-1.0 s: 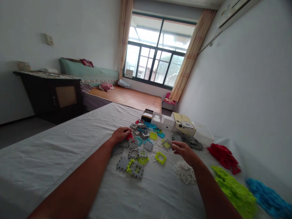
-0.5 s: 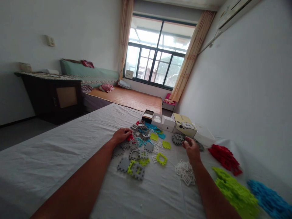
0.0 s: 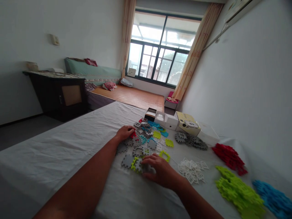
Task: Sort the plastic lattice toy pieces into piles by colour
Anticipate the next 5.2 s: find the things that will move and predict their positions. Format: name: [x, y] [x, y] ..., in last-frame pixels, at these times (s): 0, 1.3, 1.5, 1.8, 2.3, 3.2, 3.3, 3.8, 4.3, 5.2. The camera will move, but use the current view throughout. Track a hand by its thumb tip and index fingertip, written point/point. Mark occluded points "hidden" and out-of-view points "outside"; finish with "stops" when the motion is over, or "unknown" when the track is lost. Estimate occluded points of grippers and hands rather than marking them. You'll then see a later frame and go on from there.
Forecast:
grey lattice tile: [147, 151] [147, 151] [148, 152] [153, 156] [167, 141] hidden hidden hidden hidden hidden
grey frame tile: [138, 152] [138, 152] [138, 152] [138, 152] [138, 152] [138, 152] [138, 152] [141, 154] [184, 142] hidden
right hand: [145, 177]/[141, 166] [155, 156]/[151, 149] [149, 159]/[147, 151] [151, 158]/[148, 152] [171, 140]/[168, 139] [165, 146]/[162, 140] [150, 157]/[145, 148] [146, 161]/[141, 159] [182, 141]/[181, 140] [125, 179]/[124, 162]

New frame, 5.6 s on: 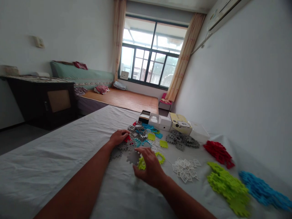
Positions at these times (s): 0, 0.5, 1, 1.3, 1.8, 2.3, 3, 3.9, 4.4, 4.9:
solid grey square tile: [134, 157] [147, 150] [183, 137] hidden hidden hidden hidden hidden hidden hidden
solid grey square tile: [147, 146] [147, 146] [147, 146] [147, 146] [153, 146] [183, 142] [187, 140] hidden hidden hidden
grey lattice tile: [131, 146] [131, 146] [131, 146] [131, 146] [131, 146] [131, 146] [131, 146] [135, 153] [143, 152] [175, 138]
left hand: [128, 134]/[130, 134] [128, 134]/[129, 134] [128, 134]/[129, 134] [128, 134]/[129, 134] [128, 134]/[129, 134] [128, 134]/[130, 134] [128, 134]/[130, 134] [138, 137]/[140, 137] [131, 130]/[132, 129] [135, 132]/[136, 131]
right hand: [137, 167]/[136, 150] [153, 155]/[149, 148] [181, 135]/[183, 133] [152, 147]/[150, 142] [153, 145]/[151, 143] [185, 136]/[184, 135] [184, 139]/[187, 134] [139, 159]/[137, 146] [142, 156]/[141, 149] [173, 138]/[176, 134]

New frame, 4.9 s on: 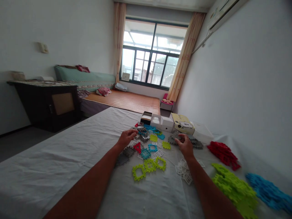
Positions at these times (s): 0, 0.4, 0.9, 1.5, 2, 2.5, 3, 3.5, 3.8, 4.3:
grey triangular tile: [122, 160] [122, 160] hidden hidden [125, 165] [125, 170] [167, 144] [172, 140] hidden hidden
solid lime green tile: [167, 145] [167, 145] [167, 145] [167, 145] [167, 145] [167, 145] [167, 145] [167, 145] [154, 148] [137, 153]
left hand: [137, 133]/[138, 132] [132, 128]/[133, 126] [128, 125]/[131, 124] [124, 122]/[127, 121] [130, 127]/[133, 129] [132, 130]/[134, 133] [133, 131]/[134, 133] [134, 132]/[135, 134] [133, 131]/[134, 134] [132, 130]/[134, 134]
right hand: [176, 139]/[179, 135] [169, 140]/[168, 136] [133, 170]/[124, 164] [118, 199]/[113, 178] [134, 166]/[131, 160] [126, 181]/[122, 177] [167, 140]/[166, 139] [174, 142]/[171, 138] [158, 153]/[152, 148] [156, 143]/[156, 137]

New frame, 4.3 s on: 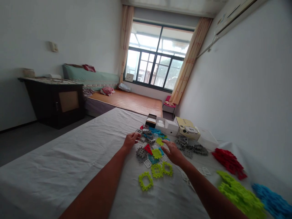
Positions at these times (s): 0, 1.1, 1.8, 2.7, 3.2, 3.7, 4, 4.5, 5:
lime green window tile: [157, 171] [160, 203] [154, 180] stops
heap of mixed lattice tiles: [150, 137] [147, 143] [148, 145] [145, 147] [145, 149] [146, 151] stops
narrow blue tile: hidden hidden hidden hidden hidden hidden [164, 156] [166, 155] [173, 149]
left hand: [139, 133]/[140, 136] [140, 137]/[141, 137] [140, 137]/[142, 137] [138, 135]/[140, 134] [137, 133]/[137, 131] [139, 134]/[141, 135] stops
right hand: [163, 147]/[162, 141] [168, 206]/[170, 171] [157, 132]/[156, 132] [138, 127]/[139, 127] [146, 129]/[145, 129] [148, 138]/[145, 138] [165, 148]/[162, 144] [166, 161]/[165, 151] [170, 152]/[167, 148]

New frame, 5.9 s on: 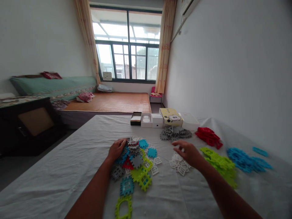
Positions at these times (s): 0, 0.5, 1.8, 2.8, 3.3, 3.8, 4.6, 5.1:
small white lattice piece: [154, 170] [154, 170] [154, 170] [155, 171] [156, 168] [156, 163] hidden hidden
right hand: [176, 149]/[173, 145] [161, 156]/[157, 157] [159, 163]/[156, 159] [157, 177]/[153, 164] [156, 174]/[154, 165] [155, 167]/[155, 163] [162, 156]/[158, 153] [158, 162]/[154, 162]

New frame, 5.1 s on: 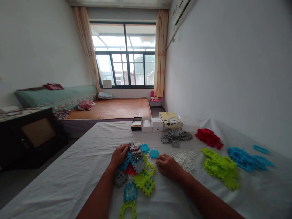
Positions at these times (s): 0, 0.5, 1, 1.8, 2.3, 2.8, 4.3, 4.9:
solid blue square tile: [154, 154] [154, 154] [154, 155] [247, 157] hidden hidden hidden hidden
right hand: [160, 166]/[156, 166] [160, 159]/[156, 152] [157, 162]/[154, 152] [241, 154]/[248, 152] [158, 157]/[155, 152] [160, 153]/[158, 152] [154, 160]/[150, 159] [162, 155]/[157, 153]

